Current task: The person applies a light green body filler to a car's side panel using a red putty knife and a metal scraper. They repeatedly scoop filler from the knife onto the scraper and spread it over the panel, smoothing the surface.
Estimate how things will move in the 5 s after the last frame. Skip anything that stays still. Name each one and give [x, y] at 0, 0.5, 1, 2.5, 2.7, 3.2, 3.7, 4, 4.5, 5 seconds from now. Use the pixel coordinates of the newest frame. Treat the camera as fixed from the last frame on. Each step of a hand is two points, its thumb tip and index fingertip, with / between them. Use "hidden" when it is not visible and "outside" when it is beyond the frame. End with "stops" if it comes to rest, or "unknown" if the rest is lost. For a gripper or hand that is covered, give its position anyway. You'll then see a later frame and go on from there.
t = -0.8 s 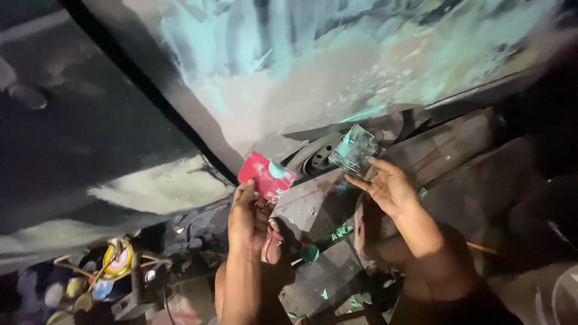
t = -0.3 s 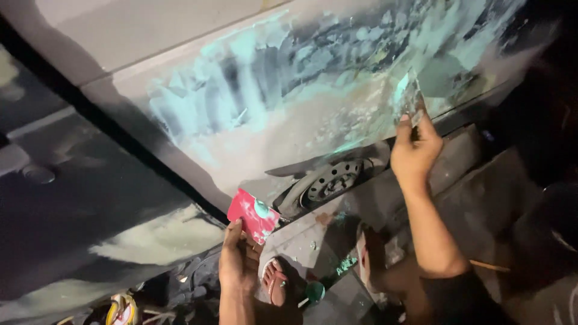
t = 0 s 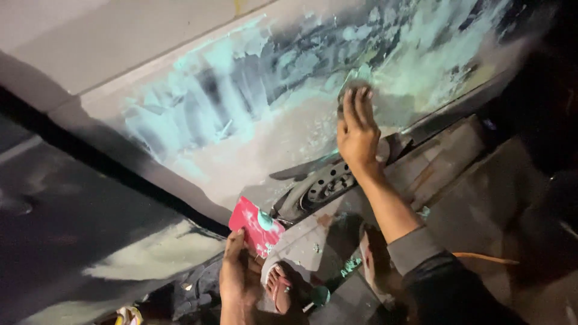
red putty knife: [256, 226] [269, 222] [269, 216] [263, 225] [264, 228] [268, 229] [271, 228] [256, 231] [262, 232] [270, 230]
metal scraper: [356, 90] [417, 98] [316, 97] [305, 103] [287, 121] [365, 98] [420, 85] [393, 84] [287, 138] [371, 101]
left hand: [243, 233]/[243, 242] [254, 227]/[253, 236] [253, 224]/[254, 229] [249, 231]/[246, 237] [252, 235]/[250, 237] [254, 235]/[252, 240] [257, 235]/[255, 240] [243, 236]/[243, 241] [248, 238]/[245, 246] [257, 236]/[255, 241]
right hand: [347, 118]/[352, 92] [411, 113]/[411, 103] [321, 135]/[321, 109] [312, 137]/[308, 104] [306, 154]/[295, 127] [357, 121]/[361, 95] [422, 101]/[419, 86] [394, 103]/[398, 79] [294, 163]/[283, 139] [368, 126]/[368, 99]

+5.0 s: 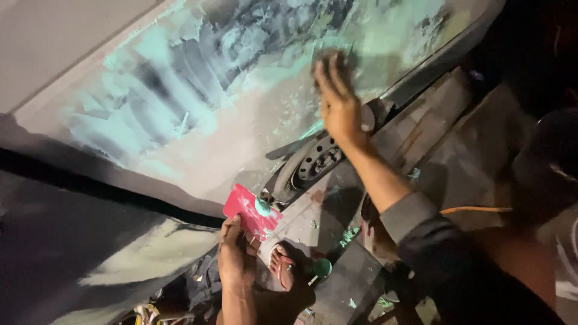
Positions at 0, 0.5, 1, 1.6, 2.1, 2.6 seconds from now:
red putty knife: [252, 211] [250, 214] [235, 220] [248, 213] stops
metal scraper: [331, 65] [388, 61] [327, 103] [322, 86] [379, 27] [322, 111]
left hand: [239, 219]/[239, 224] [236, 223]/[235, 227] [224, 230]/[222, 235] [236, 221]/[235, 227] [232, 225]/[230, 227] [233, 223]/[230, 231]
right hand: [334, 92]/[326, 63] [381, 73]/[383, 52] [333, 113]/[318, 98] [330, 104]/[312, 87] [377, 35]/[361, 14] [329, 127]/[313, 112]

